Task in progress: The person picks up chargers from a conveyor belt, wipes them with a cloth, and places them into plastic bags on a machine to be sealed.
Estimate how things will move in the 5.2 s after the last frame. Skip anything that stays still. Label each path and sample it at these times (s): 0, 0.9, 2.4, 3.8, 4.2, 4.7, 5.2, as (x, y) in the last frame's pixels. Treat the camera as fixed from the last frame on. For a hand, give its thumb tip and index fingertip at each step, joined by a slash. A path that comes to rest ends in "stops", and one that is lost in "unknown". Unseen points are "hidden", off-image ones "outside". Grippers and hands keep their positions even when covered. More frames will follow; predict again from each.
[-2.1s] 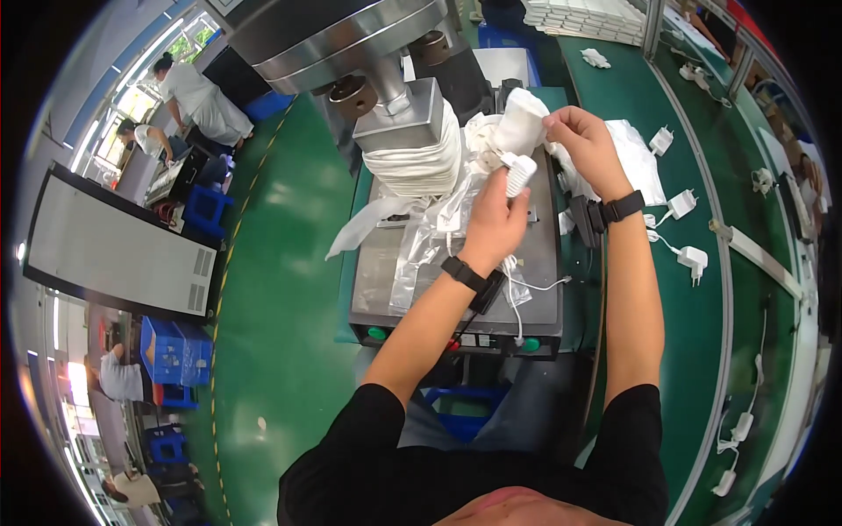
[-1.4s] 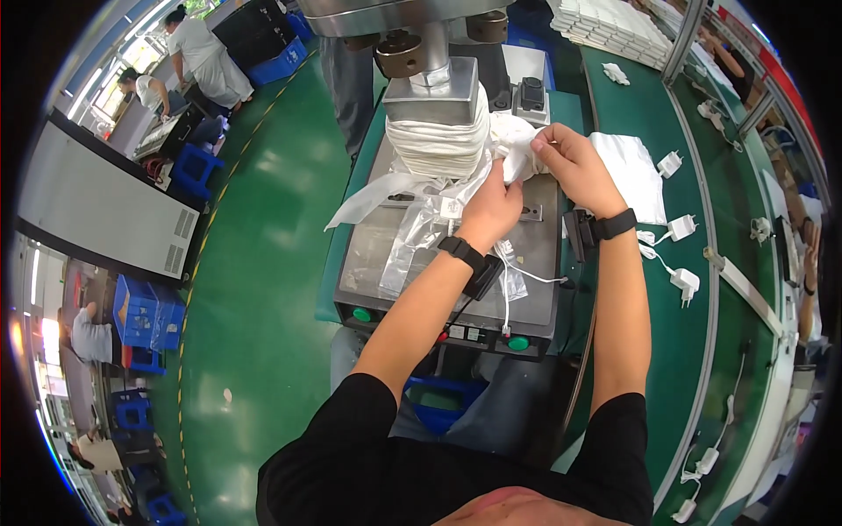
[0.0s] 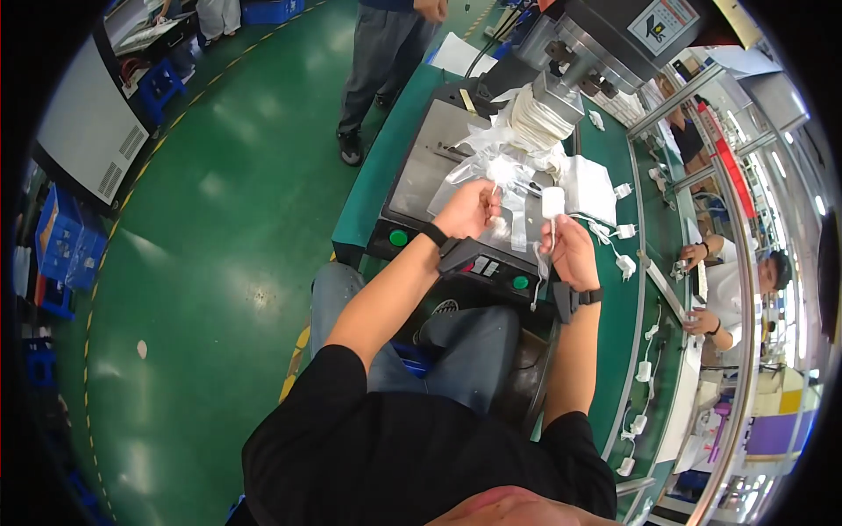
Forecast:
white charger with cable: (501, 171) (376, 220) (649, 406) hidden hidden hidden hidden
white charger with cable: (553, 201) (503, 163) (640, 318) (502, 192) (397, 236) (388, 209) (544, 298)
white charger with cable: hidden hidden (672, 442) (583, 276) (508, 161) (498, 170) (498, 170)
left hand: (495, 186)/(503, 193) (397, 236)/(411, 249) (556, 413)/(578, 401) (490, 210)/(502, 220) (407, 267)/(419, 271) (391, 235)/(403, 239) (499, 333)/(510, 322)
right hand: (567, 210)/(548, 216) (503, 186)/(516, 177) (632, 423)/(650, 401) (598, 289)/(592, 290) (503, 177)/(512, 173) (517, 220)/(521, 208) (518, 319)/(524, 318)

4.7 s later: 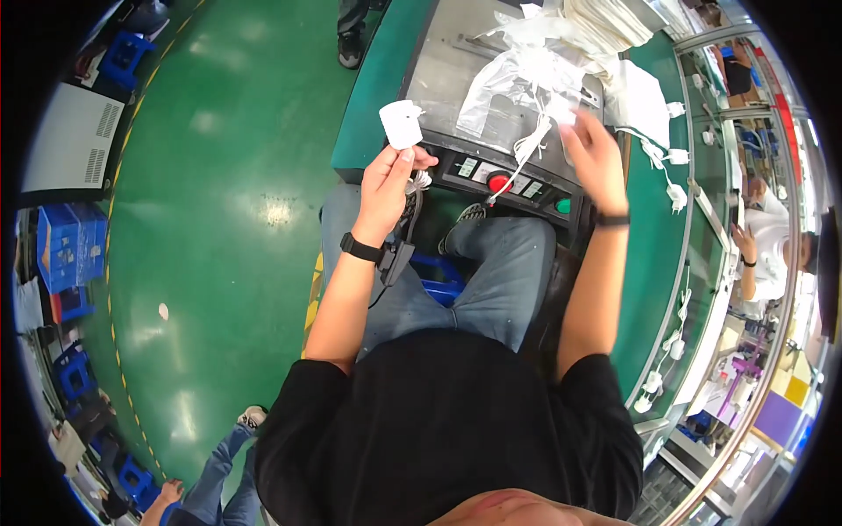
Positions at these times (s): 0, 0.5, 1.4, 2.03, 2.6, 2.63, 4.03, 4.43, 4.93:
white charger with cable: (401, 124) (611, 258) hidden hidden hidden hidden hidden hidden hidden
white charger with cable: (535, 68) (535, 68) (535, 68) (519, 106) (405, 121) (401, 122) hidden hidden hidden
white charger with cable: hidden hidden (645, 423) (582, 85) (534, 67) (534, 67) (547, 81) (518, 107) (400, 139)
white charger with cable: hidden hidden hidden hidden hidden hidden (688, 404) (572, 110) (547, 67)
left hand: (408, 151)/(424, 155) (547, 283)/(560, 268) (514, 118)/(521, 113) (507, 141)/(526, 154) (418, 160)/(430, 164) (413, 160)/(426, 164) (537, 77)/(547, 86) (504, 138)/(527, 155) (406, 170)/(423, 183)
right hand: (567, 133)/(570, 118) (575, 278)/(578, 268) (638, 427)/(650, 418) (586, 99)/(577, 98) (564, 119)/(571, 125) (570, 134)/(573, 147) (676, 397)/(680, 392) (584, 124)/(576, 129) (538, 89)/(551, 86)

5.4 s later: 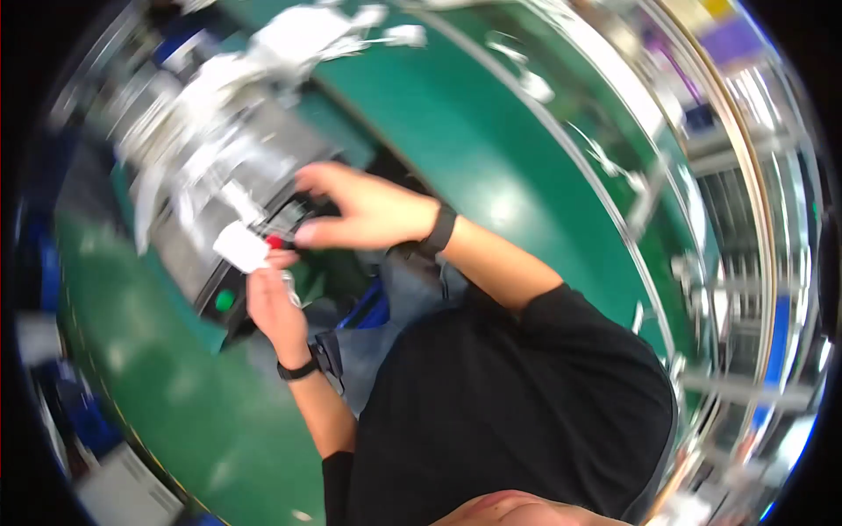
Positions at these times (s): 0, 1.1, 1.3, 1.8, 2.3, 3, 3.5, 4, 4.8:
white charger with cable: (204, 166) (204, 166) (211, 160) (242, 280) (229, 264) (711, 260) hidden hidden hidden
white charger with cable: hidden (676, 122) (498, 52) (219, 133) (222, 132) (222, 132) (222, 132) (201, 177) (208, 296)
white charger with cable: (535, 87) (535, 87) (535, 87) (535, 87) (535, 87) (535, 87) (600, 120) (285, 138) (198, 152)
left hand: (279, 267)/(286, 259) (202, 193)/(213, 180) (207, 182)/(218, 171) (245, 297)/(255, 280) (242, 279)/(255, 267) (424, 255)/(429, 250) (197, 195)/(209, 182) (220, 200)/(232, 193) (235, 303)/(246, 294)
right hand: (313, 229)/(311, 196) (669, 124)/(674, 115) (527, 65)/(501, 58) (226, 154)/(224, 133) (358, 164)/(349, 169) (701, 257)/(707, 260) (597, 144)/(586, 122) (325, 107)/(321, 138) (228, 160)/(223, 143)

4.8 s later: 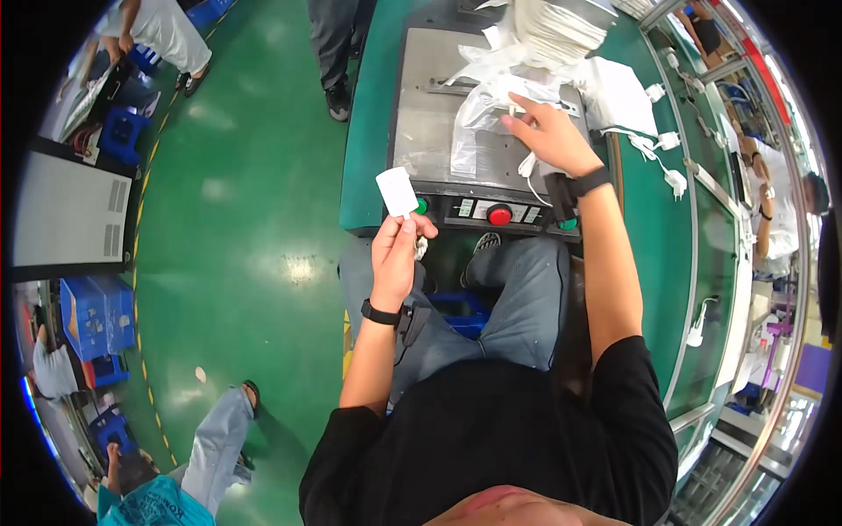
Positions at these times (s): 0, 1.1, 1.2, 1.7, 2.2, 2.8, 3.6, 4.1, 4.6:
white charger with cable: (396, 191) (686, 480) hidden hidden hidden hidden hidden hidden hidden
white charger with cable: (514, 95) (599, 137) (599, 137) (519, 107) (490, 147) (357, 211) (746, 331) hidden hidden
white charger with cable: (695, 337) (695, 337) (695, 337) (729, 310) (542, 99) (514, 88) (542, 101) stops
white charger with cable: hidden hidden hidden hidden hidden hidden (725, 277) (725, 277) (739, 249)
left hand: (408, 220)/(423, 223) (579, 333)/(586, 325) (557, 309)/(558, 305) (513, 121)/(506, 118) (480, 175)/(508, 170) (409, 212)/(424, 209) (618, 356)/(642, 332) (529, 299)/(532, 295) (468, 113)/(464, 103)
right hand: (512, 121)/(512, 103) (683, 471)/(690, 472) (695, 436)/(701, 433) (728, 321)/(728, 304) (556, 109)/(543, 108) (508, 109)/(513, 84) (698, 332)/(703, 294) (708, 422)/(704, 426) (721, 233)/(727, 233)

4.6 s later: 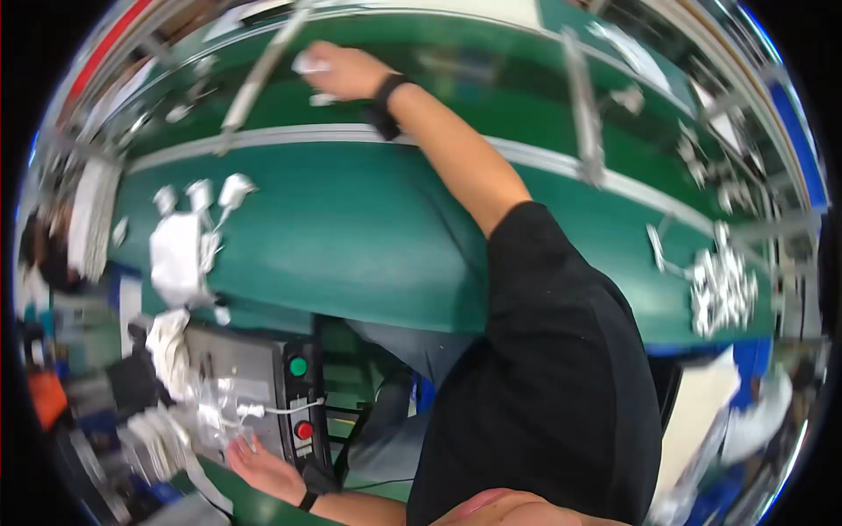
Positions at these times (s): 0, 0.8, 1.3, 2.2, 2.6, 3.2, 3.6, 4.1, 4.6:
white charger with cable: (208, 416) (293, 506) (295, 496) (679, 106) hidden hidden hidden hidden hidden
white charger with cable: (311, 63) (208, 418) (209, 411) stops
left hand: (234, 454)/(227, 441) (317, 490)/(316, 477) (315, 483)/(317, 472) (399, 373)/(401, 361) (380, 386)/(386, 379) (388, 384)/(395, 381) (390, 384)/(397, 382) (390, 379)/(399, 379) (395, 374)/(405, 373)
right hand: (307, 80)/(313, 60) (220, 410)/(205, 398) (258, 391)/(263, 376) (664, 111)/(673, 99) (580, 110)/(594, 118) (584, 122)/(599, 116) (584, 123)/(604, 113) (585, 130)/(593, 127) (474, 251)/(445, 238)

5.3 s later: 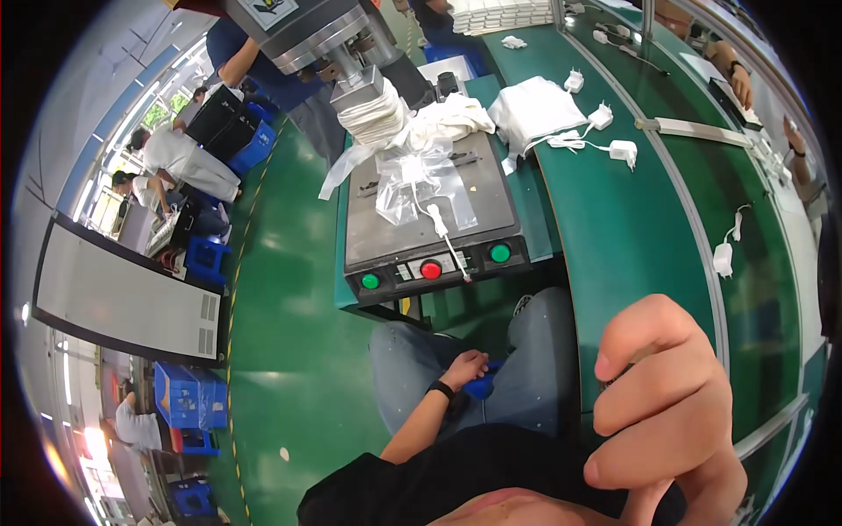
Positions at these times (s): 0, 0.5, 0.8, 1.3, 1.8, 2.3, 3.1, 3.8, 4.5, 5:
left hand: (484, 352)/(485, 361) (481, 353)/(482, 362) (483, 354)/(483, 363) (484, 355)/(484, 364) (485, 355)/(485, 364) (495, 401)/(502, 390) (489, 481)/(527, 459) (495, 459)/(531, 450) (459, 438)/(488, 422) (447, 440)/(464, 429)
right hand: outside (628, 521)/outside (629, 517)/(649, 520) (633, 519)/(632, 518) (639, 512)/(642, 515) (640, 501)/(674, 492) (645, 488)/(677, 478) (638, 471)/(674, 460) (732, 485)/(622, 384) (703, 503)/(606, 429)

